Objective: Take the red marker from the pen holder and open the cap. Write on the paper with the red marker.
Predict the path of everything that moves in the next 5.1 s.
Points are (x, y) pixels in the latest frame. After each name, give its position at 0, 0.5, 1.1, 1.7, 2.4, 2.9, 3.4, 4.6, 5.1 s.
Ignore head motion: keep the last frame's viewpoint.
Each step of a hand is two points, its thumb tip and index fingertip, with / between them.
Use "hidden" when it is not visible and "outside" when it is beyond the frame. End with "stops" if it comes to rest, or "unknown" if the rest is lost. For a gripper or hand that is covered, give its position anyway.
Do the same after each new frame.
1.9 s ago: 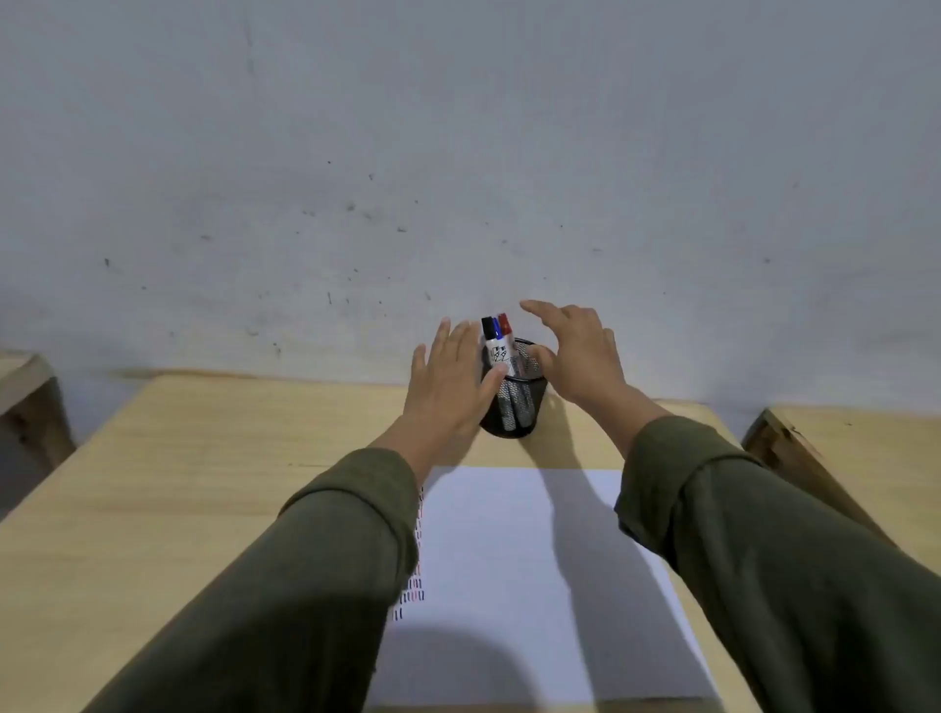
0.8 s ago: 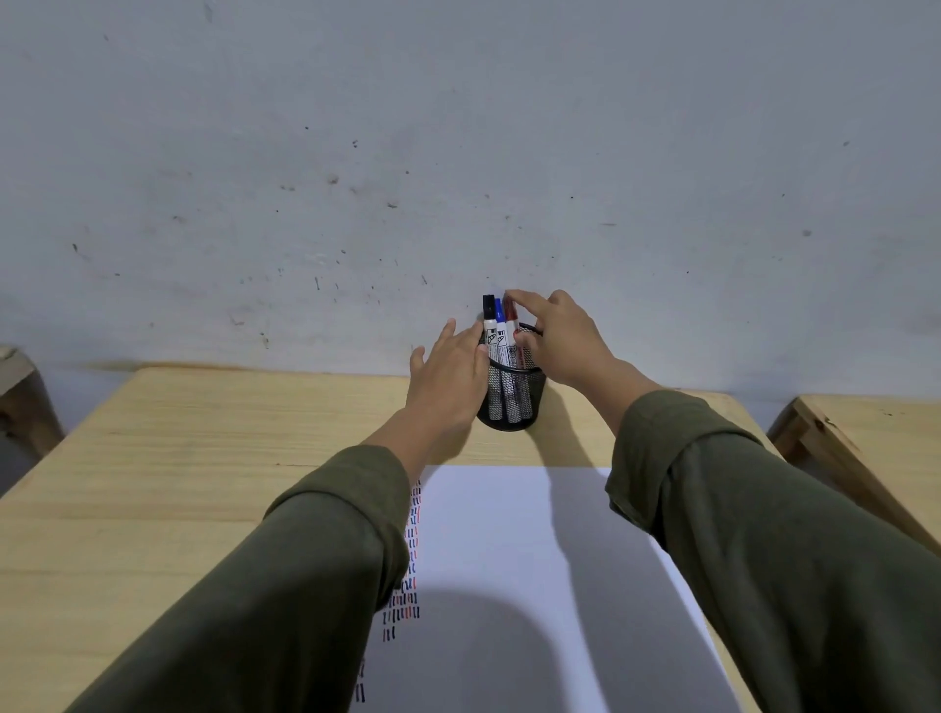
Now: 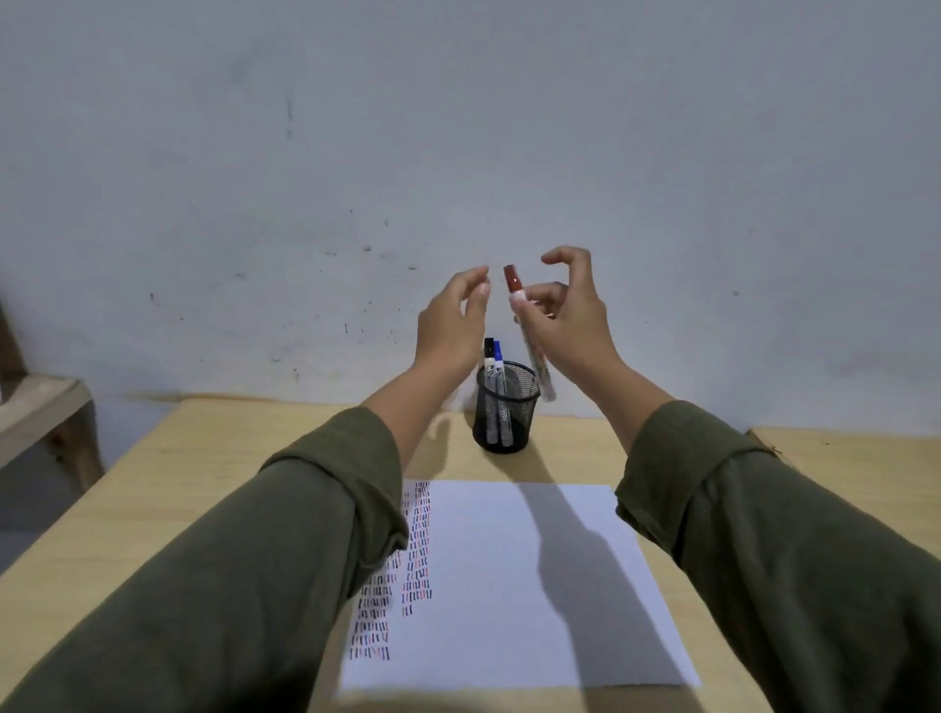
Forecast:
red marker: (529, 332) (475, 367) (572, 370) (519, 444) (479, 598) (479, 628) (472, 641) (477, 527) (499, 459)
red marker cap: (512, 278) (433, 329) (459, 315) (364, 384) (345, 502) (334, 569) (334, 569) (369, 458) (421, 406)
left hand: (483, 283)/(487, 269) (427, 290)/(437, 308) (453, 300)/(475, 281) (353, 346)/(368, 372) (347, 557)/(347, 539) (369, 598)/(317, 539) (373, 601)/(311, 531) (359, 439)/(378, 452) (412, 391)/(427, 402)
right hand: (516, 298)/(543, 265) (497, 376)/(512, 327) (526, 294)/(489, 305) (473, 384)/(453, 384) (443, 539)/(428, 539) (443, 600)/(436, 606) (428, 612)/(428, 613) (445, 465)/(425, 471) (456, 407)/(437, 408)

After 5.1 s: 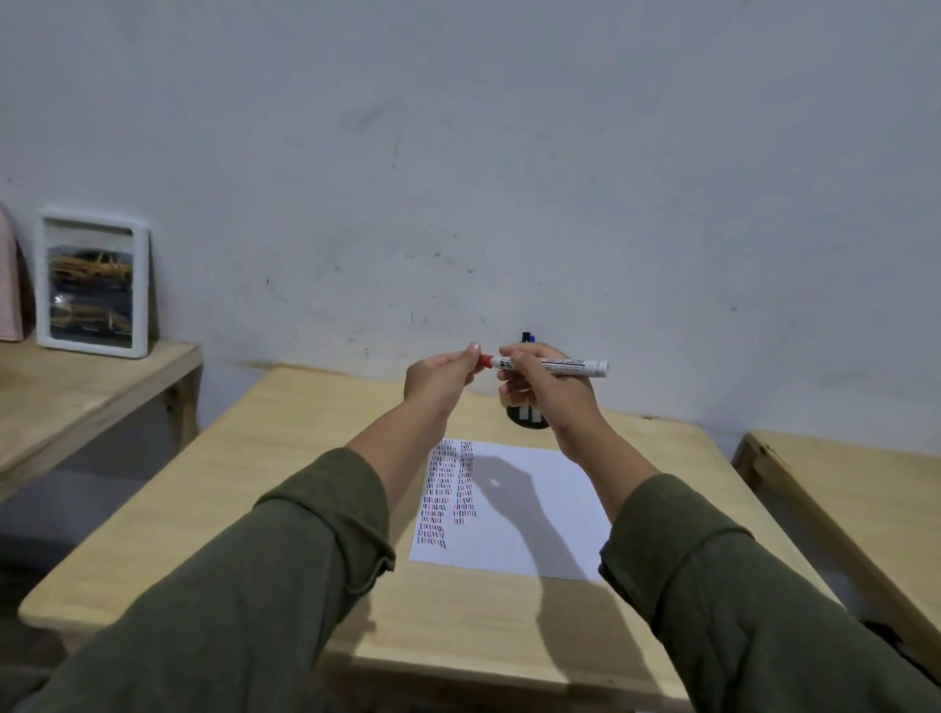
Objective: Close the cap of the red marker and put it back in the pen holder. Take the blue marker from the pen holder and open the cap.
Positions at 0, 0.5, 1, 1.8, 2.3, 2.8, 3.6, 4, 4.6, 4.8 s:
blue marker: (534, 380) (534, 380) (534, 380) (534, 380) (534, 380) (544, 368) (571, 355) (571, 340) (572, 344) (561, 351)
red marker cap: (484, 360) (500, 362) (537, 317) (555, 334) (547, 338) (539, 342) stops
blue marker cap: (531, 338) (531, 338) (531, 338) (531, 338) (531, 338) (545, 344) (543, 312) (514, 312) (506, 315) (500, 326)
left hand: (478, 348)/(487, 359) (499, 350)/(503, 353) (530, 309)/(534, 309) (529, 365)/(515, 351) (528, 367)/(520, 354) (530, 365)/(515, 353) (541, 301)/(547, 295) (510, 285)/(506, 311) (502, 311)/(518, 301) (494, 317)/(506, 315)
right hand: (513, 356)/(499, 355) (523, 360)/(508, 354) (548, 365)/(553, 352) (553, 354)/(550, 322) (548, 359)/(534, 330) (537, 361)/(544, 337) (543, 321)/(557, 307) (598, 311)/(553, 309) (571, 305)/(537, 318) (547, 320)/(521, 329)

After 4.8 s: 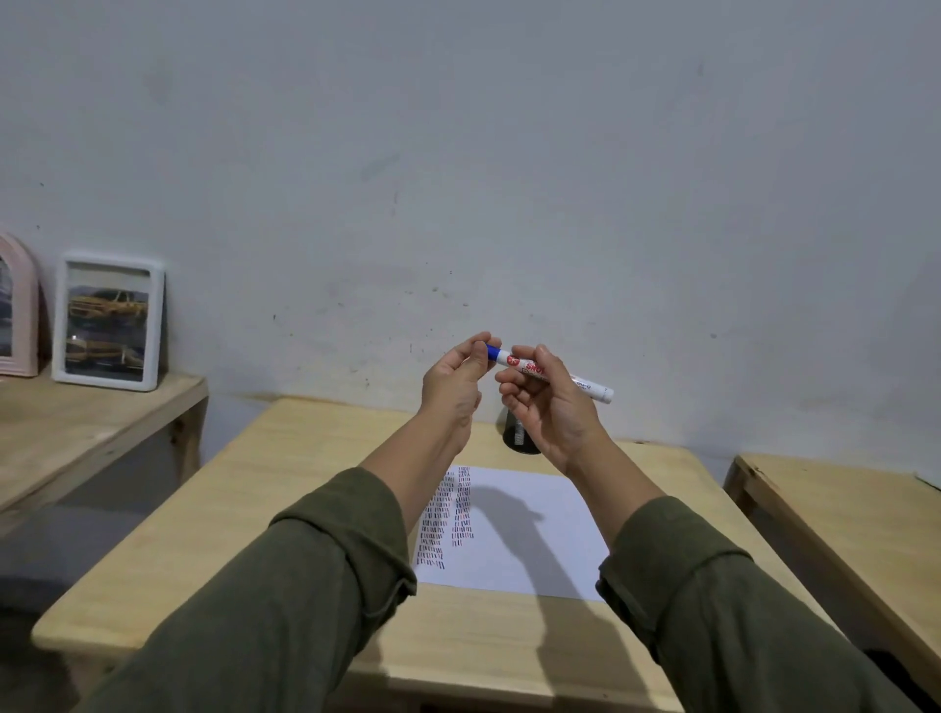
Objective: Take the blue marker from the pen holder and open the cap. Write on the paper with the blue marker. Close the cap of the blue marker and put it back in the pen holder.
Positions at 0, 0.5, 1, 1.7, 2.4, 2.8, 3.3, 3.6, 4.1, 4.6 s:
blue marker: (547, 373) (531, 456) (526, 516) (523, 514) (523, 515) (525, 505) (526, 436) (533, 423) (547, 405) (559, 357)
blue marker cap: (493, 353) (408, 444) (407, 507) (407, 513) (407, 513) (430, 475) (459, 426) (480, 418) (492, 393) (550, 328)
left hand: (487, 344)/(498, 342) (421, 444)/(417, 440) (419, 510)/(414, 502) (434, 536)/(392, 488) (432, 533)/(397, 490) (412, 500)/(418, 496) (452, 417)/(456, 422) (472, 408)/(479, 414) (487, 387)/(492, 388) (524, 364)/(518, 354)
right hand: (536, 346)/(512, 355) (492, 451)/(487, 446) (482, 520)/(479, 517) (482, 521)/(479, 523) (484, 521)/(480, 526) (487, 506)/(480, 505) (495, 427)/(478, 426) (504, 417)/(487, 414) (515, 397)/(508, 386) (552, 371)/(563, 343)

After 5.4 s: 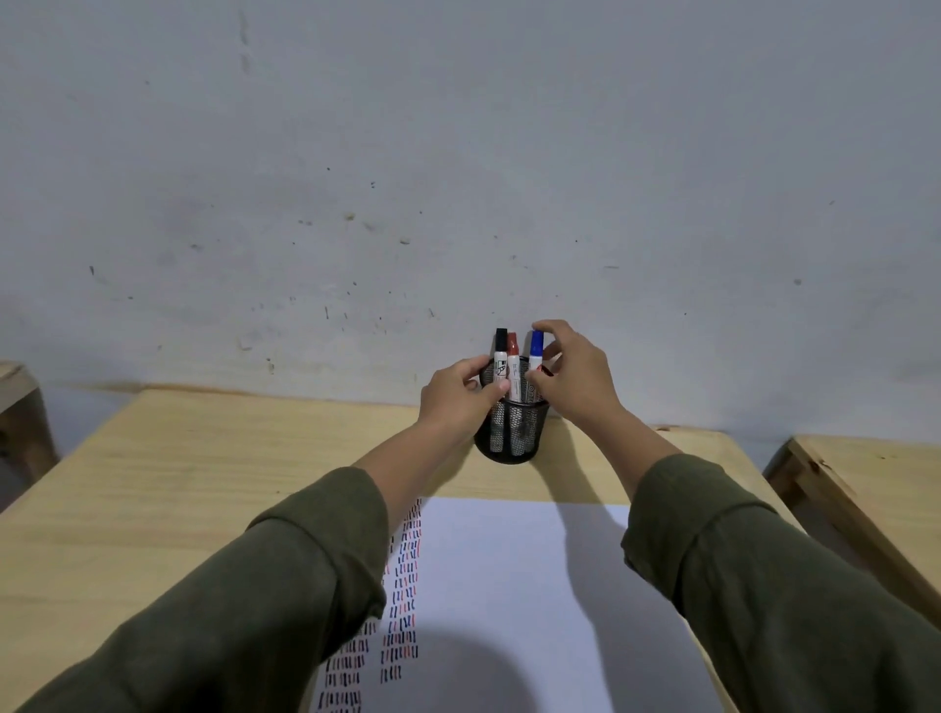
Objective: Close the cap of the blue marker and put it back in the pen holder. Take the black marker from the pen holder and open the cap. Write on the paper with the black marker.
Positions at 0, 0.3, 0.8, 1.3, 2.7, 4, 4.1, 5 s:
black marker: (500, 385) (500, 385) (514, 375) (545, 414) (588, 555) (493, 653) (492, 649) (508, 659)
black marker cap: (501, 340) (501, 340) (530, 335) (521, 331) (442, 467) (316, 634) stops
left hand: (508, 381)/(492, 356) (507, 382)/(489, 356) (501, 374)/(479, 354) (514, 311)/(527, 298) (447, 443)/(470, 449) (343, 674)/(306, 589) (342, 681)/(306, 590) (319, 635)/(335, 602)
right hand: (531, 370)/(531, 324) (520, 352)/(504, 319) (519, 352)/(534, 321) (525, 352)/(555, 325) (508, 473)/(471, 509) (432, 666)/(425, 696) (430, 666)/(423, 688) (441, 650)/(428, 662)

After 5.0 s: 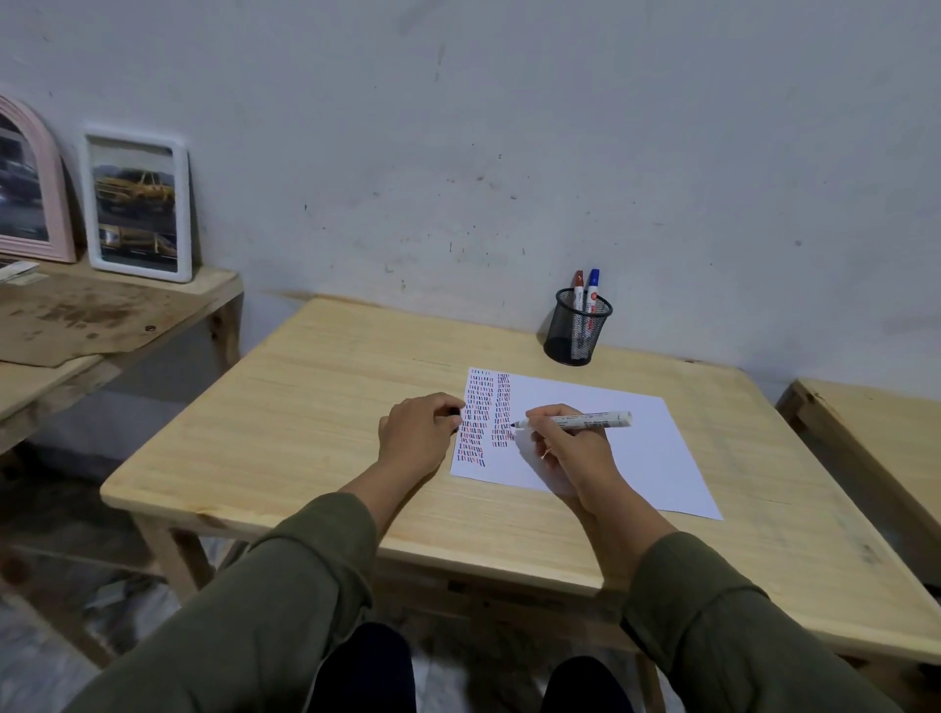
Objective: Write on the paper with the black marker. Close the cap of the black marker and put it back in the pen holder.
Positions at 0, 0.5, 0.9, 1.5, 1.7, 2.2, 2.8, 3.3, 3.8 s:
black marker: (575, 422) (591, 338) (600, 313) (606, 303) (562, 283) (602, 284) (589, 259) (575, 297) (568, 308)
black marker cap: (454, 413) (506, 323) (528, 307) (543, 296) (515, 272) (588, 240) (599, 226) (576, 267) (571, 274)
left hand: (458, 414)/(464, 404) (502, 310)/(513, 317) (522, 297)/(530, 303) (538, 292)/(545, 292) (511, 268)/(515, 267) (567, 258)/(565, 256) (570, 294)/(556, 286) (570, 304)/(559, 293) (569, 305)/(558, 292)
right hand: (534, 420)/(527, 424) (548, 331)/(541, 331) (558, 305)/(551, 301) (564, 291)/(555, 288) (594, 278)/(575, 276) (596, 287)/(604, 258) (588, 265)/(600, 209) (571, 303)/(571, 257) (580, 296)/(579, 256)

